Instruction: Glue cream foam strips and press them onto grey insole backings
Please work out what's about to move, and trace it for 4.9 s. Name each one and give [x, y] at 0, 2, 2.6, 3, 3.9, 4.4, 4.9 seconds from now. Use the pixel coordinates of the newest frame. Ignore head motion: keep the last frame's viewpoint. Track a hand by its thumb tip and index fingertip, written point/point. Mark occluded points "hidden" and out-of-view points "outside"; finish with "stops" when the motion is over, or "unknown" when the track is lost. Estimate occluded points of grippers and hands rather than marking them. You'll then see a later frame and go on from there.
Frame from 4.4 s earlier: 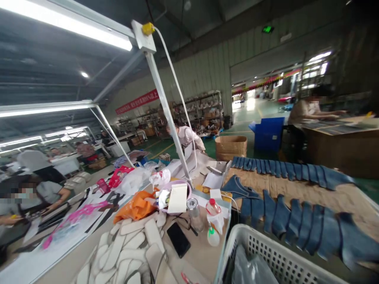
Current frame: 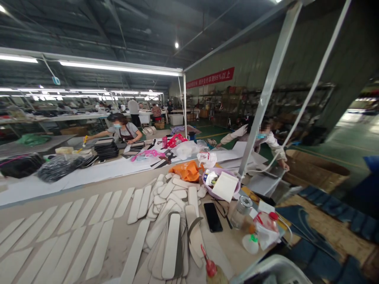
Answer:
long cream foam strip: [135, 251] [126, 249] [104, 261] outside outside outside outside

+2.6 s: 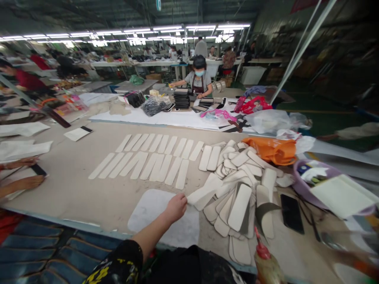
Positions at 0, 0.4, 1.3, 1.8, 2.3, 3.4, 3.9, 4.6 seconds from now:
glue squeeze bottle with red nozzle: hidden [230, 243] [182, 225] [163, 217] [165, 217] [185, 210] [185, 212] [162, 222]
long cream foam strip: [203, 192] [176, 205] [155, 206] [156, 211] [157, 209] stops
left hand: [184, 205]/[186, 205] [161, 218]/[164, 217] [144, 223]/[149, 219] [144, 224]/[150, 218] [144, 224]/[150, 218] [145, 223]/[150, 218] [145, 222]/[149, 218] [144, 223]/[148, 222]

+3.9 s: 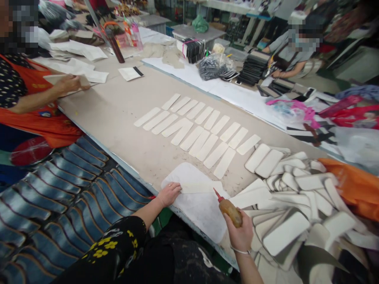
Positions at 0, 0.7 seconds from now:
glue squeeze bottle with red nozzle: [230, 211] [199, 205]
right hand: [226, 215]/[236, 208] [199, 210]/[205, 201]

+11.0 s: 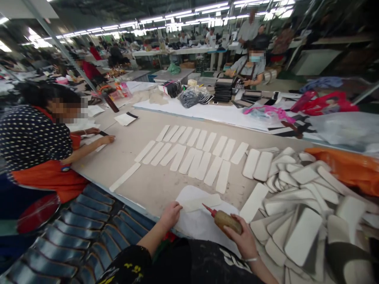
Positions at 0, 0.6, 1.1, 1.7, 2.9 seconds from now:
glue squeeze bottle with red nozzle: [226, 222] [197, 208] [219, 210] [219, 211] [234, 216]
right hand: [227, 227]/[232, 217] [199, 214]/[199, 203] [220, 214]/[221, 206] [218, 216]/[222, 207] [233, 220]/[237, 212]

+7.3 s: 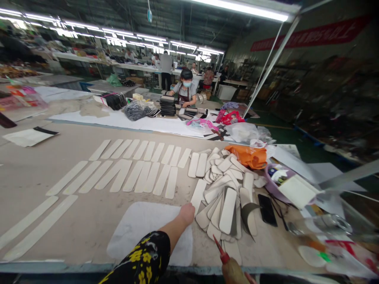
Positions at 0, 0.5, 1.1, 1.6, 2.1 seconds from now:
glue squeeze bottle with red nozzle: hidden hidden hidden [187, 238] [146, 221]
long cream foam strip: [198, 196] [197, 198] [196, 197] [149, 217] [140, 222]
left hand: [194, 214]/[192, 212] [189, 216]/[189, 210] [187, 212]/[187, 213] [121, 234]/[124, 236] [121, 233]/[125, 233]

